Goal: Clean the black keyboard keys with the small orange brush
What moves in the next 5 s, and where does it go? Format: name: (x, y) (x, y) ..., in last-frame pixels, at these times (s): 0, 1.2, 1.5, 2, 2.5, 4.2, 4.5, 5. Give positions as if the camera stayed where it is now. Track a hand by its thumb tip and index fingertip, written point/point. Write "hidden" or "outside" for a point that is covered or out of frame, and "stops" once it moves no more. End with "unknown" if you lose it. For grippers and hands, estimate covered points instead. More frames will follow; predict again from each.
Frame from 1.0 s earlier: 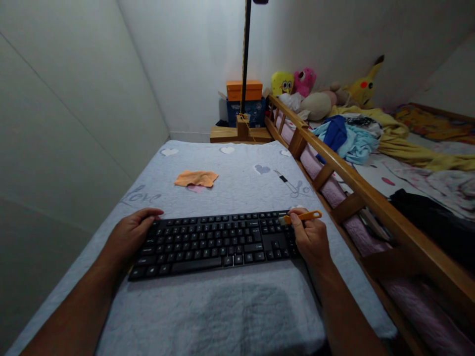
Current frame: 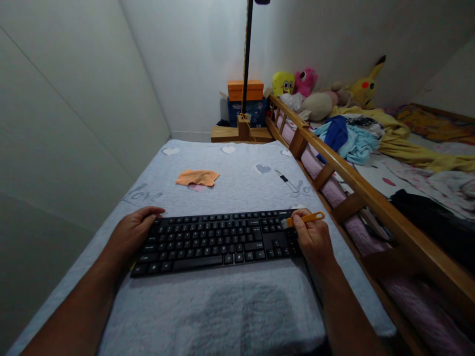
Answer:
small orange brush: (303, 220) (303, 221) (303, 226) (307, 233) (313, 240) (321, 224) (314, 225) (311, 226)
right hand: (296, 216)/(291, 223) (297, 217)/(293, 224) (296, 221)/(295, 232) (300, 229)/(297, 240) (305, 237)/(302, 248) (313, 222)/(313, 229) (307, 223)/(307, 229) (305, 224)/(305, 230)

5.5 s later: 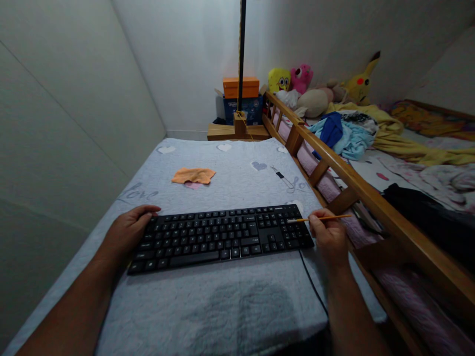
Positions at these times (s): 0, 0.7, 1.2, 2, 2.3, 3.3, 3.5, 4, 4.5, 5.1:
small orange brush: (318, 219) (330, 217) (318, 219) (321, 217) (320, 220) (314, 216) (311, 215) (312, 217) (316, 218) (318, 228)
right hand: (310, 216)/(309, 223) (320, 212)/(318, 216) (311, 214)/(306, 219) (314, 214)/(308, 216) (312, 216)/(307, 222) (307, 212)/(301, 213) (303, 211)/(298, 213) (306, 214)/(301, 218) (308, 213)/(303, 219) (309, 225)/(306, 235)

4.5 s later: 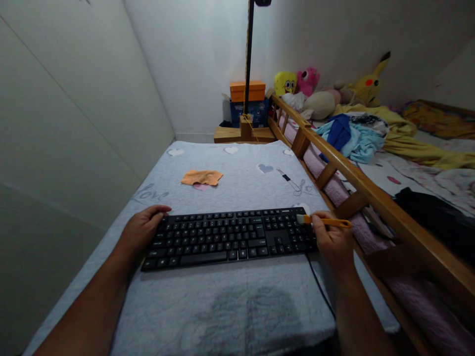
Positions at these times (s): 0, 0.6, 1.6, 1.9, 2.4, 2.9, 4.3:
small orange brush: (324, 222) (326, 232) (312, 221) (312, 223) (319, 227) (319, 230) (330, 235)
right hand: (315, 217)/(310, 222) (317, 228)/(313, 238) (304, 215)/(300, 222) (305, 218)/(302, 225) (311, 222)/(307, 231) (310, 225)/(307, 234) (321, 231)/(318, 242)

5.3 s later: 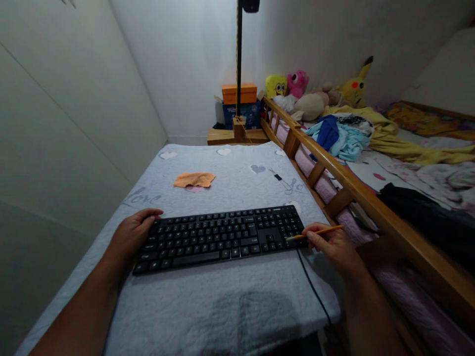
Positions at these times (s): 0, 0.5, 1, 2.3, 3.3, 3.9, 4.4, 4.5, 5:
small orange brush: (315, 232) (331, 231) (316, 241) (336, 239) (306, 238) (293, 230) (293, 231) (292, 232) (295, 234)
right hand: (306, 232)/(303, 237) (322, 229)/(320, 235) (306, 240)/(305, 246) (327, 237)/(325, 244) (297, 234)/(294, 241) (286, 226)/(282, 233) (285, 227)/(282, 235) (284, 228)/(281, 236) (287, 230)/(284, 239)

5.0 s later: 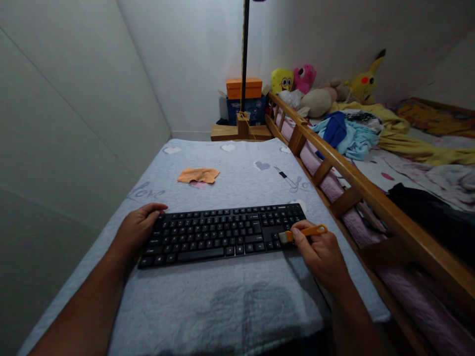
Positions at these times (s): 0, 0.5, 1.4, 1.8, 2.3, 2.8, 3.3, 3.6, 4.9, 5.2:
small orange brush: (303, 233) (304, 232) (291, 221) (296, 218) (297, 217) (294, 218) (297, 219) (289, 222) (291, 232) (296, 233)
right hand: (295, 229)/(291, 238) (295, 229)/(292, 238) (282, 222)/(283, 228) (288, 217)/(290, 224) (289, 215)/(291, 223) (288, 215)/(290, 223) (291, 219)/(290, 224) (283, 224)/(283, 228) (284, 232)/(284, 239) (288, 231)/(288, 239)

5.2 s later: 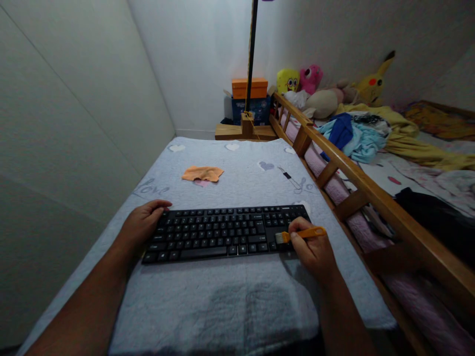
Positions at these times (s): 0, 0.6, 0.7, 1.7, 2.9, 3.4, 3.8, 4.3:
right hand: (293, 233)/(292, 240) (291, 233)/(291, 239) (290, 234)/(291, 239) (289, 232)/(284, 232) (301, 228)/(301, 238) (296, 230)/(296, 239) (301, 229)/(299, 236) (302, 229)/(302, 238)

